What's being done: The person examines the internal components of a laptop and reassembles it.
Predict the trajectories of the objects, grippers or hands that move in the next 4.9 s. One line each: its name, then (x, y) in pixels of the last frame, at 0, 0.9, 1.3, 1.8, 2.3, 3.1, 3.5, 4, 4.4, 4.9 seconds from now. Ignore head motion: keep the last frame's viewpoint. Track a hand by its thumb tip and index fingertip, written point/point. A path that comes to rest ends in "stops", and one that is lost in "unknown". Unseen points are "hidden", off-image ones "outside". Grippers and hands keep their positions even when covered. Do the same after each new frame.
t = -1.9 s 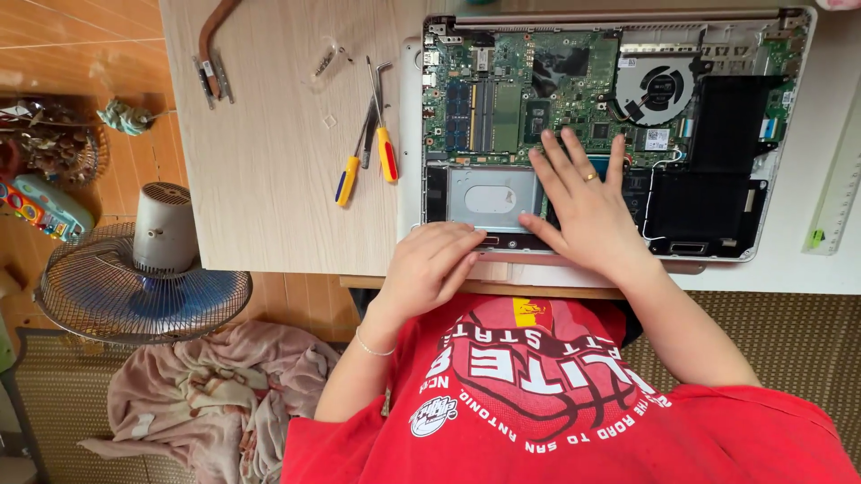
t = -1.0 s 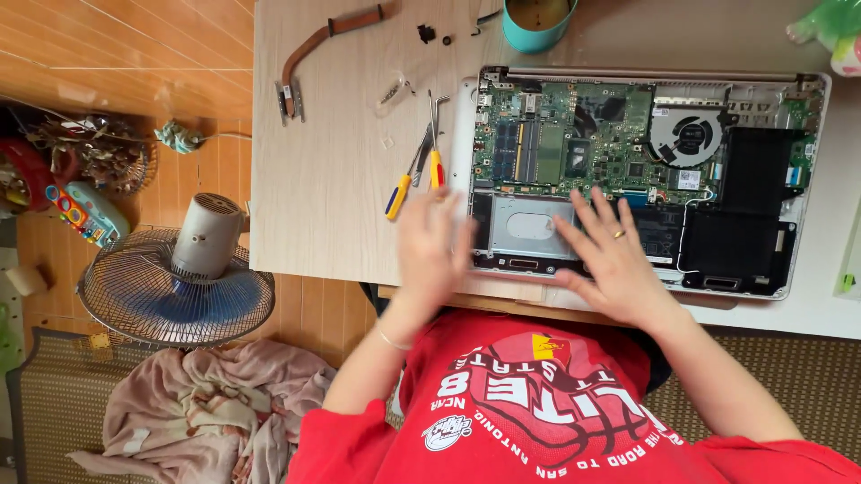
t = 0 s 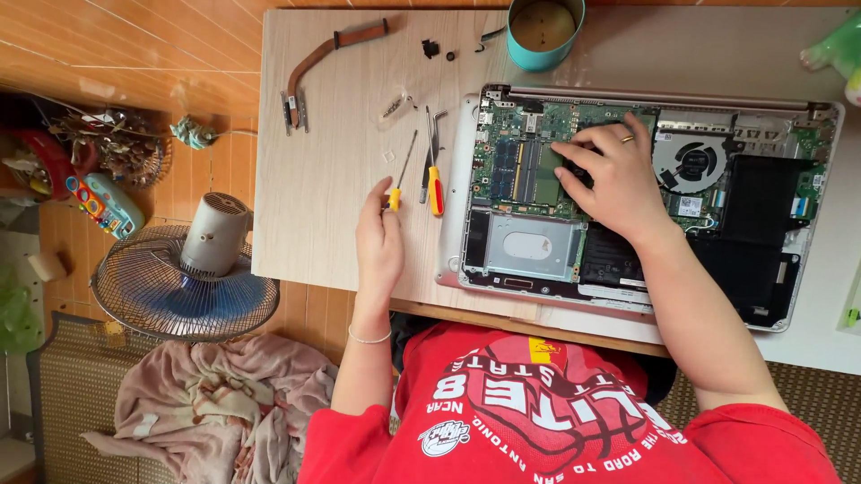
yellow and blue screwdriver: (397, 192) (500, 165) (516, 158) (531, 177) (544, 194) hidden hidden hidden (454, 231) (491, 224)
green RAM module: (546, 176) (546, 176) (546, 176) (546, 176) (546, 176) (546, 176) (546, 176) (546, 176) (569, 179) (579, 168)
left hand: (389, 208)/(388, 179) (478, 190)/(504, 163) (501, 184)/(512, 159) (567, 137)/(570, 131) (542, 192)/(539, 175) (496, 210)/(497, 209) (560, 199)/(561, 198) (577, 171)/(592, 146) (459, 232)/(456, 221) (512, 220)/(497, 222)
right hand: (560, 172)/(556, 150) (561, 167)/(561, 144) (558, 166)/(561, 147) (559, 172)/(570, 153) (562, 170)/(560, 148) (546, 193)/(561, 144) (561, 185)/(565, 147) (563, 178)/(577, 144) (556, 165)/(583, 155) (596, 142)/(608, 148)

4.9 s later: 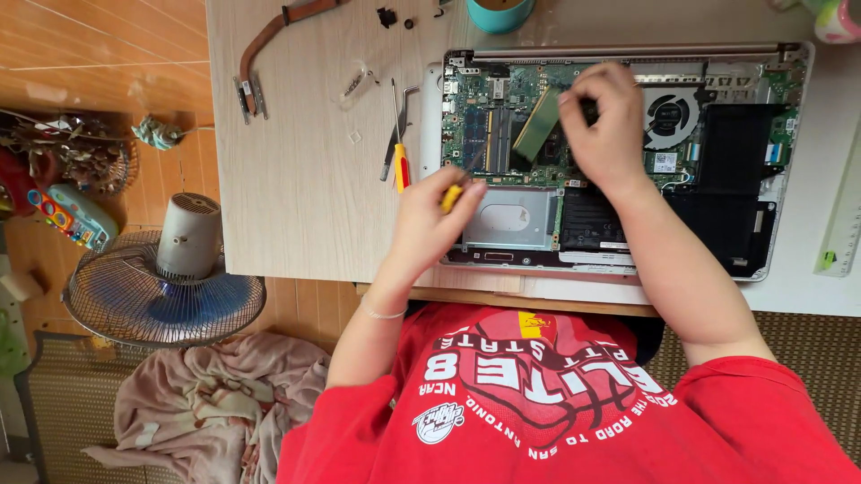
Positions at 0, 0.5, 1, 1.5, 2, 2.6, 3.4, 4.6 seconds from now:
yellow and blue screwdriver: (455, 192) (473, 189) (272, 170) (248, 104) (267, 87) hidden hidden (465, 173)
green RAM module: (537, 125) (494, 147) (299, 143) (264, 91) (285, 74) stops
left hand: (479, 188)/(464, 192) (498, 191)/(491, 177) (301, 149)/(286, 146) (265, 96)/(264, 90) (274, 86)/(270, 71) (413, 179)/(425, 156) (450, 133)/(449, 124) (467, 182)/(459, 140)
right hand: (558, 103)/(570, 108) (527, 150)/(535, 148) (512, 167)/(511, 159) (516, 153)/(516, 147) (516, 149)/(516, 143) (496, 176)/(485, 139) (492, 187)/(480, 140) (490, 191)/(480, 142)

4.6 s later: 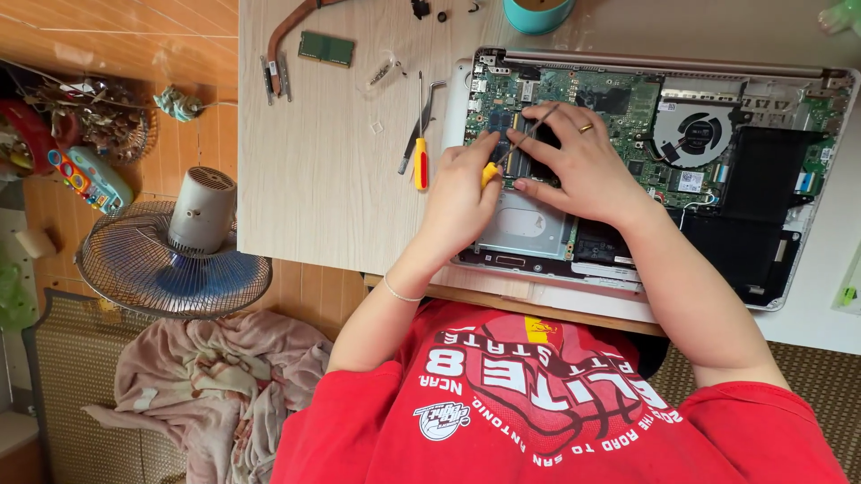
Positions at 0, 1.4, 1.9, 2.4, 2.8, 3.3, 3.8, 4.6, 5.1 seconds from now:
yellow and blue screwdriver: (495, 167) (399, 136) (290, 109) (312, 152) (372, 194) (364, 161) stops
yellow and red screwdriver: (420, 140) (420, 140) (420, 140) (420, 140) (420, 140) (420, 140) (418, 139) (456, 211) (457, 208)
dark blue RAM module: (496, 130) (425, 126) (310, 97) (315, 85) stops
opened laptop: (643, 177) (643, 177) (643, 177) (643, 177) (643, 177) (643, 177) (634, 167) (636, 161) (647, 154)
left hand: (496, 176)/(492, 132) (409, 138)/(392, 104) (298, 106)/(284, 101) (321, 157)/(300, 146) (376, 202)/(366, 188) (370, 169)/(359, 150) (422, 157)/(407, 126) (455, 200)/(448, 178) (455, 192)/(447, 168)
right hand: (518, 187)/(513, 137) (515, 199)/(506, 133) (517, 196)/(511, 137) (526, 185)/(512, 147) (515, 215)/(514, 161) (564, 276)/(579, 227) stops

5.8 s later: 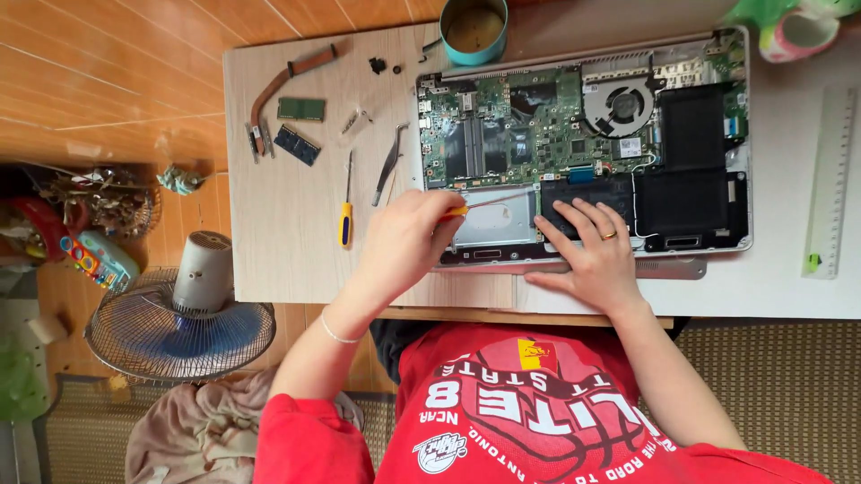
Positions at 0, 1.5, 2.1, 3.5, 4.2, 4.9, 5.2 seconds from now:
left hand: (459, 221)/(456, 204) (514, 199)/(513, 191) (503, 199)/(502, 190) (559, 195)/(558, 184) (565, 205)/(560, 191) (556, 188)/(555, 178) (556, 196)/(555, 181)
right hand: (527, 273)/(540, 221) (524, 274)/(539, 223) (525, 273)/(538, 224) (548, 189)/(552, 178) (547, 183)/(555, 173) (545, 182)/(544, 159) (553, 177)/(548, 160)

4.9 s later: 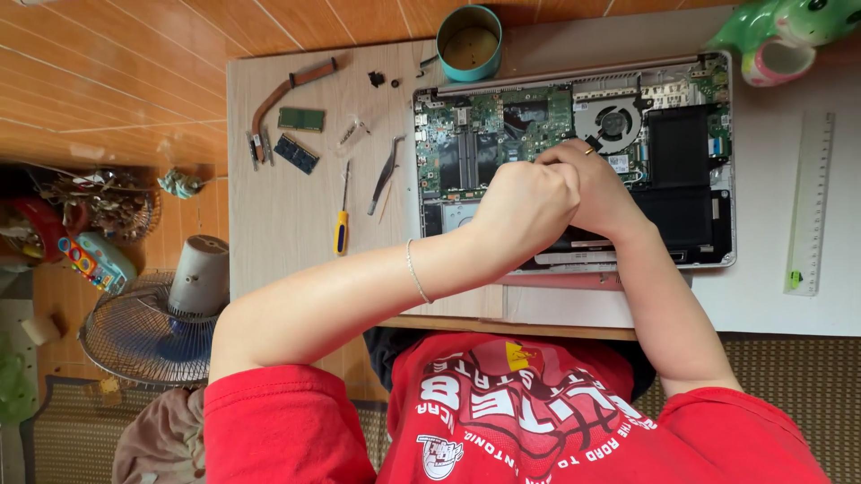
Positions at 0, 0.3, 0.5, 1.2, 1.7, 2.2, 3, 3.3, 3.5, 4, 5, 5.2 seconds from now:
left hand: (552, 198)/(551, 188) (552, 205)/(551, 192) (550, 202)/(547, 191) (545, 197)/(545, 185) (535, 183)/(533, 172) (526, 187)/(524, 176) (539, 193)/(528, 189) (526, 193)/(524, 186) (543, 201)/(551, 181) (535, 194)/(540, 176) (524, 201)/(528, 188) (516, 193)/(517, 181)

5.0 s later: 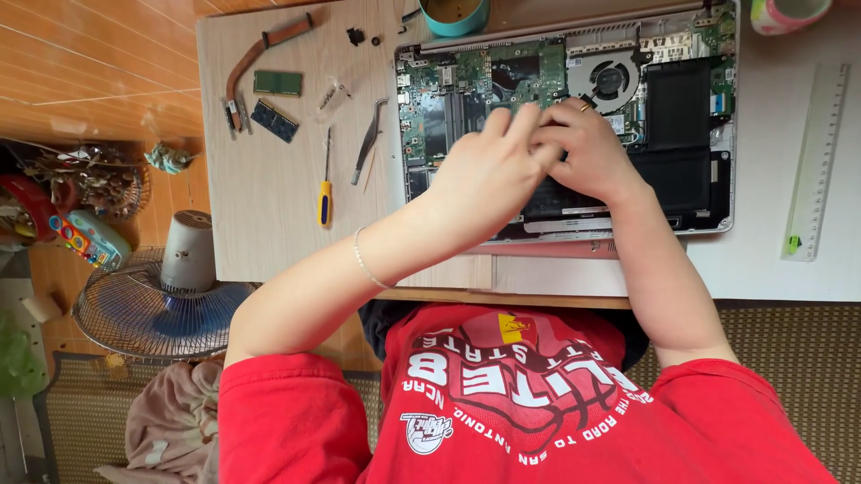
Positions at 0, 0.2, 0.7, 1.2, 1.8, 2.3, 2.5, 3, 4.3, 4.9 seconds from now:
yellow and red screwdriver: hidden hidden (503, 157) (442, 176) (383, 194) (373, 212) (376, 209) stops
curved metal tweezers: (369, 140) (369, 140) (369, 140) (369, 140) (369, 140) (369, 140) (369, 140) (372, 140) (432, 171) (473, 167)
left hand: (518, 169)/(522, 153) (510, 159)/(511, 147) (501, 158)/(473, 162) (460, 225)/(474, 204) (381, 200)/(377, 192) (374, 222)/(364, 213) (379, 217)/(369, 208) (372, 169)/(364, 161) (444, 179)/(456, 166) (487, 174)/(489, 160)
right hand: (536, 153)/(536, 144) (535, 163)/(535, 152) (524, 170)/(524, 160) (514, 193)/(510, 148) (526, 172)/(517, 161) (524, 171)/(524, 162) (523, 170)/(524, 162) (524, 167)/(526, 161) (528, 152)/(526, 150) (528, 168)/(521, 157)

